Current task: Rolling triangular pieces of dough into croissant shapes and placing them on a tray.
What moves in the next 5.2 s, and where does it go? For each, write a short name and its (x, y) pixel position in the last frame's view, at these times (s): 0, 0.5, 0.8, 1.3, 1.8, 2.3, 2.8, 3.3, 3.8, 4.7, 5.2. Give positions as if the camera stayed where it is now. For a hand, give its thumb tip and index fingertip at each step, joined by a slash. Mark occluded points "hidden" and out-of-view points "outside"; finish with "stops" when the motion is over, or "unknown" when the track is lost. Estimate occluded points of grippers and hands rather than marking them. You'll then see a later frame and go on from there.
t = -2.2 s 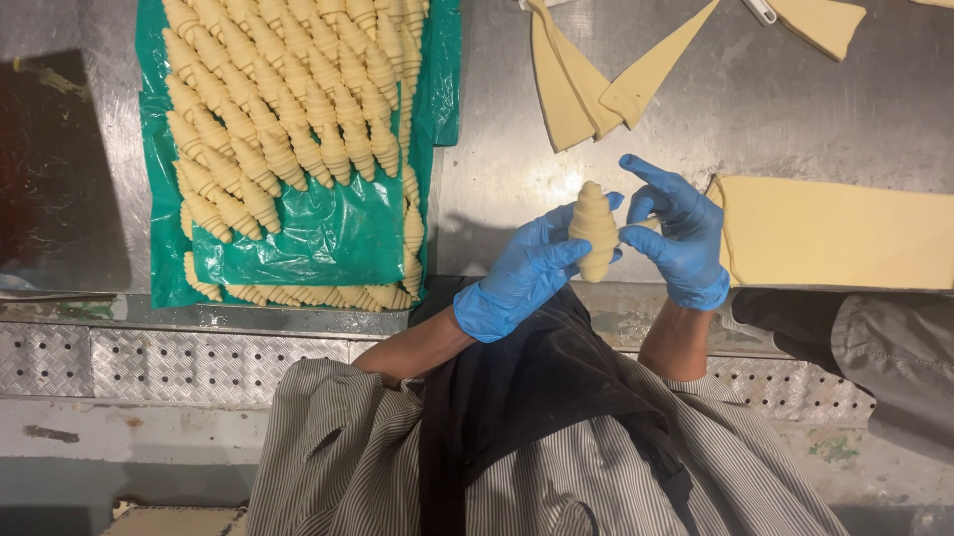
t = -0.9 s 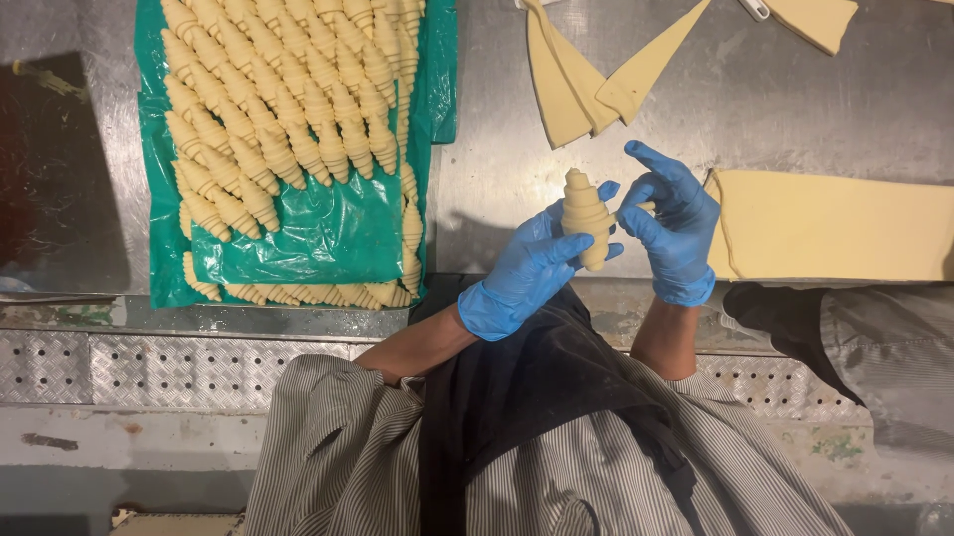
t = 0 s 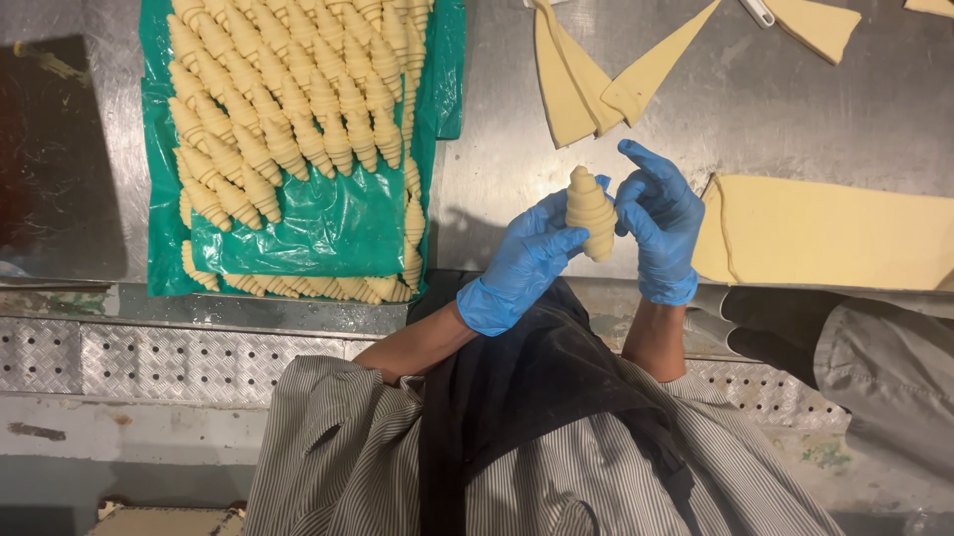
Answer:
rolled dough croissant: (590, 213) (563, 200) (414, 213) (306, 223) (310, 201) (314, 176) stops
triangular piece of croissant dough: (648, 73) (648, 73) (648, 73) (648, 73) (648, 73) (697, 58) (683, 1) (522, 191) (528, 204) (530, 144) (519, 117)
left hand: (577, 232)/(586, 185) (556, 221)/(557, 182) (424, 219)/(408, 201) (330, 219)/(288, 215) (398, 187)/(388, 177) (569, 232)/(567, 201) (550, 223)/(547, 206) (511, 229)/(517, 225) (525, 260)/(525, 249) (571, 272)/(542, 219) (571, 267)/(540, 213)
right hand: (616, 205)/(630, 145) (571, 182)/(578, 130) (544, 186)/(542, 143) (569, 188)/(561, 180) (663, 177)/(700, 148) (632, 138)/(639, 109) (674, 17)/(668, 12) (543, 247)/(542, 230) (528, 160)/(511, 164) (535, 53)/(519, 64) outside/(519, 2)

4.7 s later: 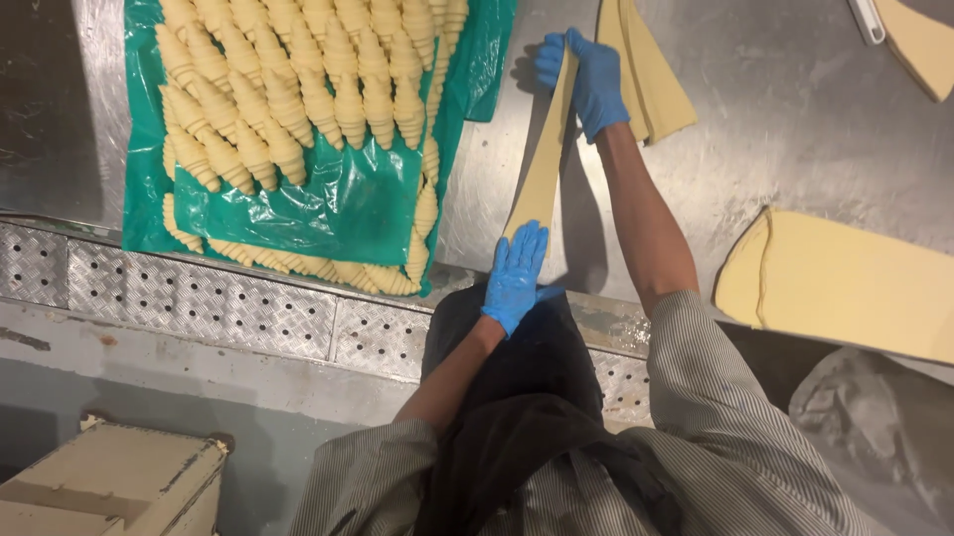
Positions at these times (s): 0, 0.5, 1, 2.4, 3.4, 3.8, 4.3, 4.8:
triangular piece of croissant dough: (543, 167) (539, 139) (538, 149) (552, 190) (546, 189) (543, 190) (541, 187) (540, 179)
left hand: (561, 288)/(541, 229) (562, 283)/(541, 222) (565, 289)/(541, 224) (544, 321)/(531, 252) (546, 309)/(531, 238) (546, 304)/(528, 234) (549, 292)/(530, 222) (553, 277)/(532, 206)
right hand: (572, 33)/(551, 40) outside outside (528, 294)/(543, 253) (525, 283)/(539, 241) (523, 278)/(537, 238) (525, 262)/(538, 222) (526, 249)/(539, 208)

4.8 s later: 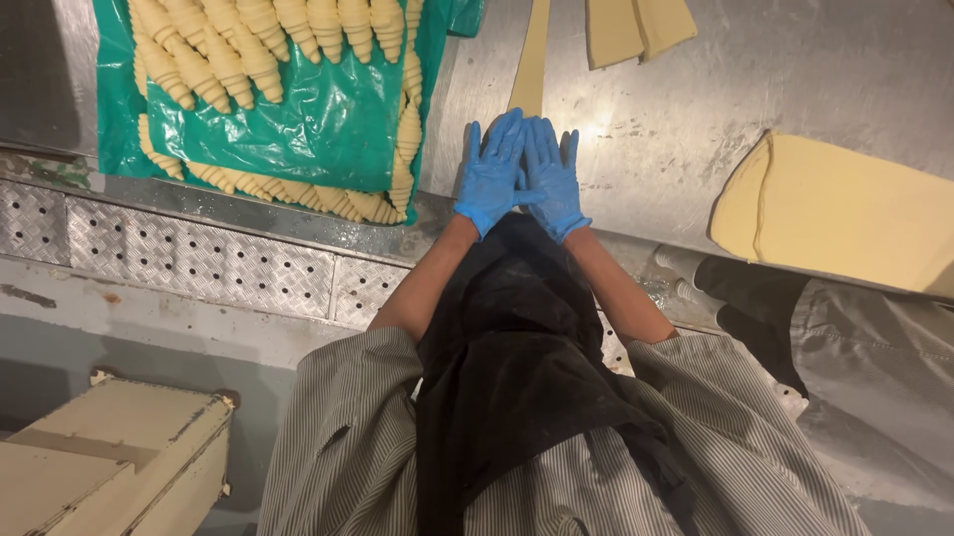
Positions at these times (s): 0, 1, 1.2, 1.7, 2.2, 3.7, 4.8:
triangular piece of croissant dough: (528, 86) (527, 113) (529, 112) (519, 93) (524, 115) (583, 198) (604, 218)
left hand: (544, 198)/(520, 121) (516, 141)/(522, 121) (519, 141)/(523, 122) (512, 143)/(538, 103) (516, 132)/(519, 104) (562, 208)/(578, 163) (580, 229)/(601, 182)
right hand: (515, 170)/(527, 124) (526, 148)/(531, 124) (527, 149)/(533, 123) (516, 147)/(528, 114) (519, 148)/(535, 42) (593, 223)/(588, 117) (619, 244)/(629, 136)

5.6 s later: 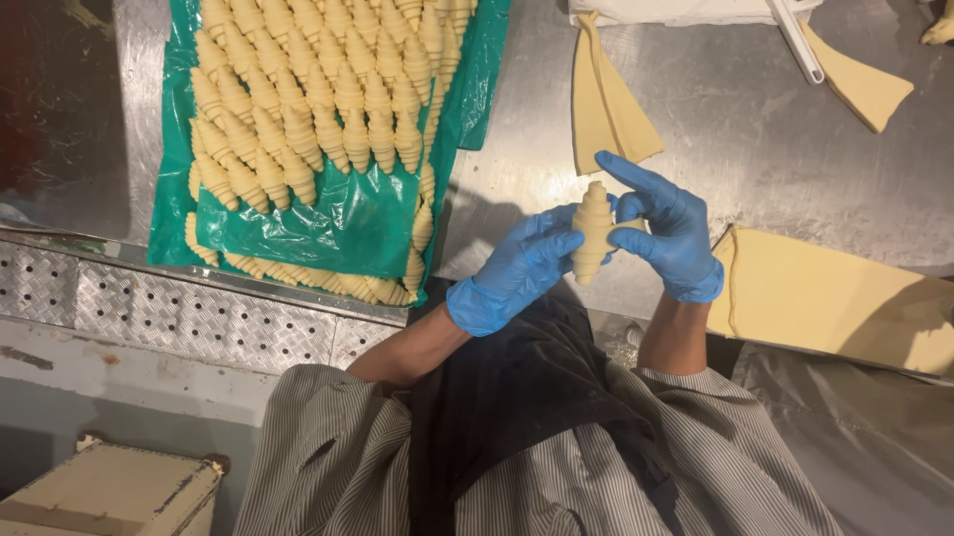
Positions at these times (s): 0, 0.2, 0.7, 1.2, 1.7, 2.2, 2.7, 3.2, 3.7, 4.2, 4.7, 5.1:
left hand: (574, 239)/(591, 209) (580, 245)/(597, 212) (577, 246)/(592, 211) (573, 238)/(592, 210) (577, 245)/(596, 212) (552, 229)/(595, 207) (572, 241)/(588, 199) (571, 234)/(596, 202) (572, 231)/(605, 207) (578, 235)/(603, 200) (583, 238)/(608, 215) (583, 235)/(610, 205)
right hand: (606, 241)/(612, 165) (605, 245)/(608, 166) (603, 243)/(610, 167) (606, 235)/(614, 164) (609, 237)/(617, 165) (622, 228)/(631, 162) (625, 221)/(636, 158) (631, 217)/(642, 158) (619, 219)/(632, 162) stops

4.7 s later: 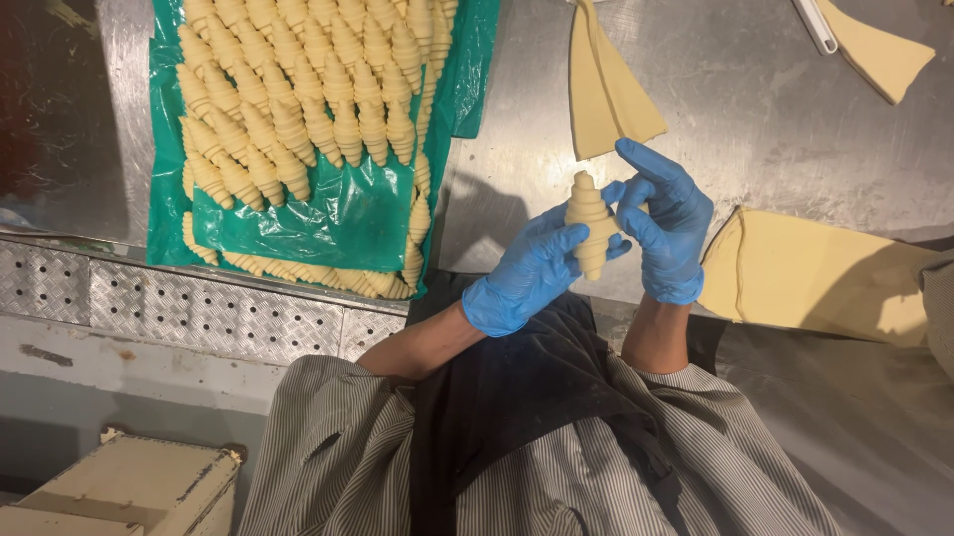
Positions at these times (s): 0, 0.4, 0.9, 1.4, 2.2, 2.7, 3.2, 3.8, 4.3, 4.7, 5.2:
triangular piece of croissant dough: (589, 225) (592, 221) (594, 221) (590, 219) (595, 223) (590, 222) (593, 221) (599, 221) (601, 216) (586, 209) (558, 180)
left hand: (580, 228)/(606, 203) (580, 225)/(607, 192) (580, 228)/(603, 192) (575, 226)/(607, 190) (577, 230)/(602, 193) (585, 235)/(606, 191) (578, 230)/(609, 190) (582, 232)/(600, 192) (578, 225)/(596, 188) (576, 223)/(583, 178) (550, 191)/(553, 162)
right hand: (618, 213)/(631, 147) (613, 209)/(631, 148) (624, 210)/(636, 144) (615, 204)/(637, 144) (629, 211)/(648, 144) (629, 207)/(650, 148) (622, 207)/(648, 150) (632, 196)/(665, 141) (628, 186)/(664, 139) (614, 182)/(652, 131) (572, 149)/(600, 94)

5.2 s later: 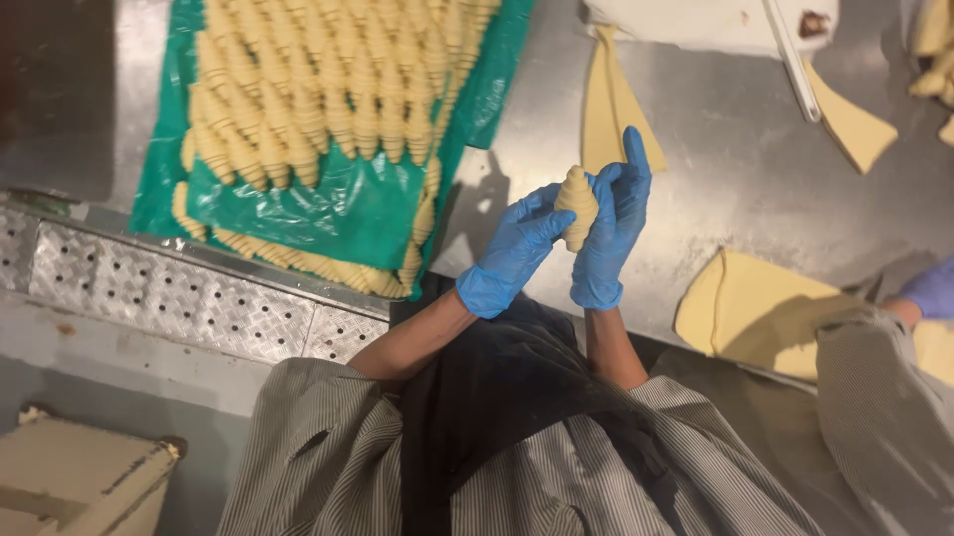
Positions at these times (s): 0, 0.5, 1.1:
triangular piece of croissant dough: (575, 207) (386, 153) (381, 117)
left hand: (564, 216)/(571, 190) (408, 164)/(379, 143) (408, 150)/(391, 116)
right hand: (594, 180)/(629, 135) (529, 205)/(520, 211) (567, 259)/(560, 259)

